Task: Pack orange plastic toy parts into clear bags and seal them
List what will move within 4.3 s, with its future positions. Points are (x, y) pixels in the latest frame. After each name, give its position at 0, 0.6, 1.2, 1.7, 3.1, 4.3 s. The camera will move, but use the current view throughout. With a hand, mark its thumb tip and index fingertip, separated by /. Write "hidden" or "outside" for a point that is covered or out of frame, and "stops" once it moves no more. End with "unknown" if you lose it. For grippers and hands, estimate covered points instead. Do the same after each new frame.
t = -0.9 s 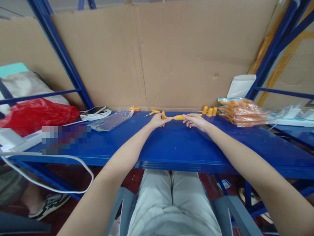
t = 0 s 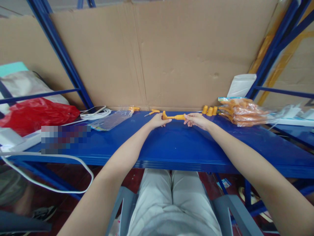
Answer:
right hand: (182, 115)/(183, 119) (183, 111)/(183, 119) (183, 112)/(184, 119) (185, 110)/(183, 120) (183, 115)/(182, 118) (182, 123)/(178, 115)

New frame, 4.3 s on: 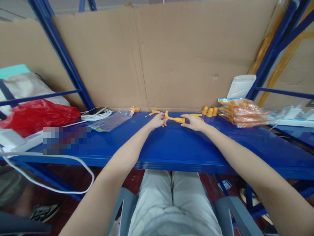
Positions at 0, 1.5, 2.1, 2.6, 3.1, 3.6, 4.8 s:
orange T-handle corkscrew spindle: (168, 118) (185, 115) (185, 115) (186, 115) (180, 115) stops
orange plastic corkscrew sleeve: (181, 121) (187, 120) (187, 120) (188, 120) (183, 120) stops
assembled orange corkscrew: hidden hidden hidden hidden (200, 116) (194, 118) (190, 119)
orange T-handle corkscrew spindle: (154, 112) (154, 112) (146, 118) (153, 118) (158, 119) stops
left hand: (168, 119)/(168, 117) (147, 121)/(149, 117) (151, 122)/(158, 118) (150, 121)/(153, 117) (155, 120)/(158, 119) stops
right hand: (182, 124)/(178, 116) (188, 117)/(190, 115) (188, 117)/(189, 117) (190, 116)/(191, 116) (205, 114)/(204, 116) (194, 115)/(192, 119) (206, 115)/(206, 109)

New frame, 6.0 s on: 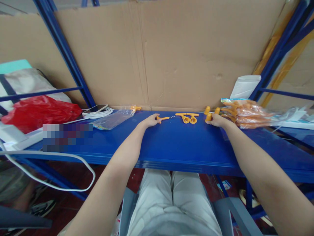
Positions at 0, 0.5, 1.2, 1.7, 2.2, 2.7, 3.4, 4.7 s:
orange T-handle corkscrew spindle: (161, 119) (163, 117) (164, 116) (165, 117) (165, 116) (165, 116) (169, 116) (169, 117)
orange plastic corkscrew sleeve: (209, 117) (202, 119) (202, 118) (191, 115) (190, 116) (191, 115) (187, 116) (186, 116)
left hand: (160, 119)/(159, 114) (163, 122)/(160, 109) (163, 118)/(163, 115) (165, 119)/(164, 116) (166, 119)/(165, 116) (166, 118)/(165, 115) (170, 119)/(168, 116) (169, 119)/(168, 116)
right hand: (206, 122)/(206, 119) (202, 119)/(202, 117) (202, 121)/(202, 119) (193, 119)/(189, 113) (192, 120)/(187, 114) (193, 119)/(189, 113) (188, 120)/(184, 114) (187, 110)/(189, 120)

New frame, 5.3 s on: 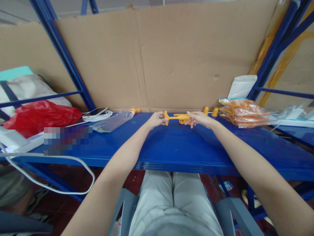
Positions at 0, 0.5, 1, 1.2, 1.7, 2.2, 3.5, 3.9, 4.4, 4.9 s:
orange plastic corkscrew sleeve: (184, 117) (184, 117) (183, 117) (184, 116) (183, 117) (184, 117) (179, 121) (179, 123) (176, 123) (173, 122)
left hand: (169, 120)/(168, 118) (169, 120)/(167, 118) (168, 119)/(166, 117) (169, 119)/(167, 117) (169, 120)/(167, 117) (170, 120)/(168, 117) (166, 121)/(166, 116) (169, 125)/(172, 122) (174, 124)/(174, 119) (174, 124)/(175, 122)
right hand: (186, 113)/(184, 119) (185, 110)/(186, 123) (184, 114)/(185, 117) (185, 110)/(187, 122) (183, 116)/(185, 119) (185, 109)/(188, 123) (180, 115)/(181, 130) (177, 123)/(178, 129) (180, 124)/(175, 122) (178, 126)/(173, 124)

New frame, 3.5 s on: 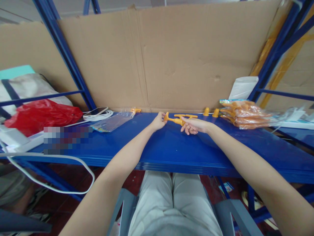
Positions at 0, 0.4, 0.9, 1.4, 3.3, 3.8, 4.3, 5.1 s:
orange plastic corkscrew sleeve: (207, 111) (207, 111) (207, 111) (207, 111) (207, 111) (207, 111) (207, 110) (204, 105)
orange T-handle corkscrew spindle: hidden hidden hidden hidden (134, 111) (135, 111) (138, 112) (151, 115)
orange T-handle corkscrew spindle: (136, 110) (136, 110) (136, 110) (136, 110) (136, 110) (138, 111) (141, 111) (145, 115)
left hand: (166, 122)/(166, 116) (170, 125)/(172, 122) (175, 125)/(174, 120) (175, 125)/(176, 123) (152, 117)/(152, 116) (139, 117)/(136, 113) (142, 117)/(140, 116) (151, 121)/(156, 121)
right hand: (181, 115)/(182, 130) (177, 123)/(179, 130) (180, 124)/(176, 123) (178, 126)/(173, 124) (199, 114)/(201, 112) (202, 115)/(202, 111) (203, 115)/(202, 112) (199, 108)/(199, 103)

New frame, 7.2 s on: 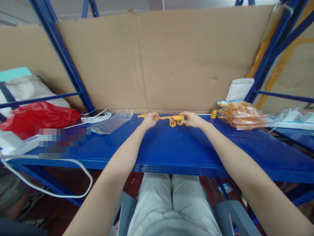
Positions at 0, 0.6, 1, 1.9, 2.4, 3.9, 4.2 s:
left hand: (156, 119)/(159, 118) (157, 120)/(160, 119) (163, 120)/(161, 112) (164, 120)/(161, 117) stops
right hand: (182, 122)/(178, 117) (180, 122)/(176, 117) (180, 123)/(176, 118) (179, 110)/(180, 120) (178, 116)/(179, 118) (179, 111)/(180, 120) (179, 111)/(179, 121)

